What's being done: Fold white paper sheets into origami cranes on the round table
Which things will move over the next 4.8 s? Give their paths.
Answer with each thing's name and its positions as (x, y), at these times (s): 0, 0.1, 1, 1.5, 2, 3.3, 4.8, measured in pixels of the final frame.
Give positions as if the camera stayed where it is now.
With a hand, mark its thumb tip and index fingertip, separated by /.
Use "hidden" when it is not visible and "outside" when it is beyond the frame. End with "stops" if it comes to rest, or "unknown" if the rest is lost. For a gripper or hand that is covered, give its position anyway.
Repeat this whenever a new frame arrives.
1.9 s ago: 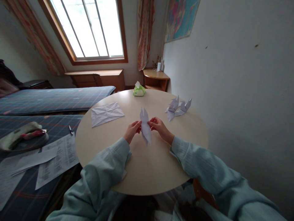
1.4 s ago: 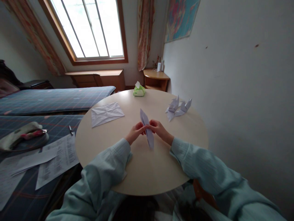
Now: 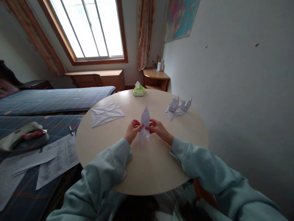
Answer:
white paper origami crane: (145, 125) (145, 125) (149, 124) (147, 126) (145, 126) (135, 120) (147, 129)
left hand: (145, 125)/(140, 124) (145, 124)/(139, 125) (144, 124)/(146, 120) (143, 123)/(144, 120) (146, 126)/(144, 123) (136, 119)/(135, 118) (148, 128)/(148, 129)
right hand: (145, 127)/(147, 122) (146, 126)/(149, 122) (152, 121)/(150, 120) (149, 122)/(150, 121) (147, 124)/(149, 123) (146, 127)/(148, 126) (146, 126)/(152, 131)

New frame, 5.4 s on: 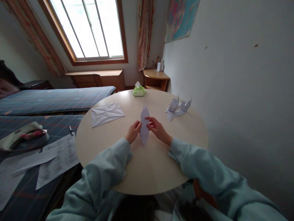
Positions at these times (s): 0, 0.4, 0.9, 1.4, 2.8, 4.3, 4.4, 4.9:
white paper origami crane: (144, 126) (145, 126) (145, 126) (145, 126) (145, 126) (146, 123) (146, 123) (147, 131)
left hand: (143, 123)/(142, 128) (144, 124)/(143, 125) (145, 124)/(145, 124) (145, 124)/(144, 118) (144, 124)/(142, 121) (147, 128)/(147, 130) (147, 128)/(146, 131) (146, 125)/(145, 126)
right hand: (146, 125)/(146, 120) (147, 124)/(148, 122) (147, 124)/(146, 124) (148, 123)/(152, 122) (146, 124)/(148, 124) (147, 126)/(148, 122) (147, 127)/(147, 123) (145, 130)/(145, 130)

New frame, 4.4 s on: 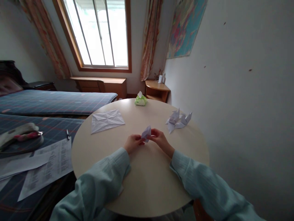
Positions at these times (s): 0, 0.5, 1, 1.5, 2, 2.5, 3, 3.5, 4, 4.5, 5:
white paper origami crane: (147, 134) (147, 142) (148, 139) (147, 135) (146, 135) (147, 137) (144, 133) (146, 133) stops
left hand: (147, 139)/(146, 142) (147, 136)/(145, 137) (148, 138)/(146, 137) (149, 140)/(147, 140) (148, 140)/(147, 141) (148, 140)/(148, 142) (144, 135)/(144, 138) (143, 137)/(145, 136) (143, 137)/(144, 138) (145, 140)/(146, 139) (146, 143)/(143, 131)
right hand: (147, 138)/(147, 133) (145, 141)/(145, 140) (147, 138)/(148, 137) (149, 133)/(152, 128) (149, 135)/(150, 132) (149, 134)/(149, 135) (152, 130)/(150, 131) (153, 129)/(150, 136) (154, 128)/(153, 130) (150, 134)/(151, 132) (148, 136)/(150, 137)

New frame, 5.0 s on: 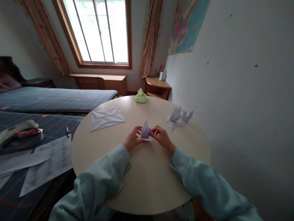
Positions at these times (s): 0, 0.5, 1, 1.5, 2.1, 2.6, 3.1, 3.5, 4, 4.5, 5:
white paper origami crane: (146, 131) (146, 137) (146, 138) (148, 142) (149, 144) (150, 143) (148, 141) (148, 140) (148, 141) (149, 131) (146, 129)
left hand: (146, 141)/(144, 128) (144, 135)/(143, 136) (143, 133)/(140, 135) (146, 135)/(144, 137) (145, 135)/(143, 134) (144, 135)/(144, 133) (144, 132)/(142, 129) (144, 132)/(143, 131) (144, 131)/(143, 131) (148, 139)/(146, 134) (145, 136)/(142, 128)
right hand: (149, 133)/(150, 134) (148, 134)/(147, 135) (149, 133)/(148, 134) (146, 136)/(147, 136) (146, 140)/(146, 138) (147, 137)/(148, 135) (146, 137)/(148, 138) (147, 135)/(149, 136) (146, 137)/(149, 137) (149, 134)/(150, 134) (152, 129)/(153, 128)

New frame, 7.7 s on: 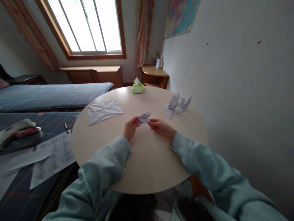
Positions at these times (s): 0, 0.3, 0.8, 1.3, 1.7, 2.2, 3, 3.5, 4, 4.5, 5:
white paper origami crane: (144, 118) (144, 118) (145, 120) (147, 122) (150, 125) (146, 120) (148, 124) (149, 123) (145, 117) (147, 120) (147, 127)
left hand: (139, 120)/(142, 118) (143, 121)/(144, 118) (142, 124)/(145, 121) (146, 125)/(145, 123) (147, 129)/(146, 126) (144, 123)/(144, 121) (143, 122)/(141, 119) (144, 122)/(141, 120) (144, 122)/(140, 122) (145, 123)/(142, 117) (145, 125)/(145, 122)
right hand: (148, 125)/(146, 123) (148, 121)/(147, 121) (151, 121)/(150, 123) (158, 112)/(154, 114) (154, 115)/(154, 115) (153, 117)/(150, 115) (151, 123)/(152, 125) (153, 125)/(157, 125) (154, 114)/(154, 117) (151, 117)/(151, 118) (150, 119)/(149, 121)

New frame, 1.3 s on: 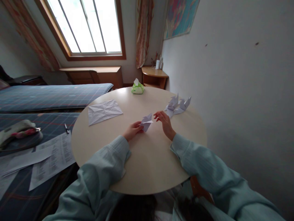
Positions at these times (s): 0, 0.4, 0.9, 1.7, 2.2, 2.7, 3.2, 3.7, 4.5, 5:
white paper origami crane: (147, 123) (150, 126) (146, 121) (148, 125) (149, 125) (144, 118) (147, 121) (147, 128) (145, 128) (181, 100)
left hand: (145, 126)/(145, 124) (147, 130)/(146, 127) (144, 124)/(144, 122) (142, 123)/(140, 120) (144, 123)/(140, 121) (143, 123)/(139, 123) (144, 124)/(142, 118) (145, 126)/(145, 123) (144, 124)/(142, 125) (136, 117)/(137, 118)
right hand: (158, 113)/(154, 116) (153, 116)/(153, 116) (153, 118)/(150, 116) (151, 125)/(152, 127) (152, 127)/(156, 126) (153, 115)/(154, 118) (151, 118)/(151, 119) (149, 120)/(148, 122) (148, 123)/(149, 124) (189, 103)/(187, 102)

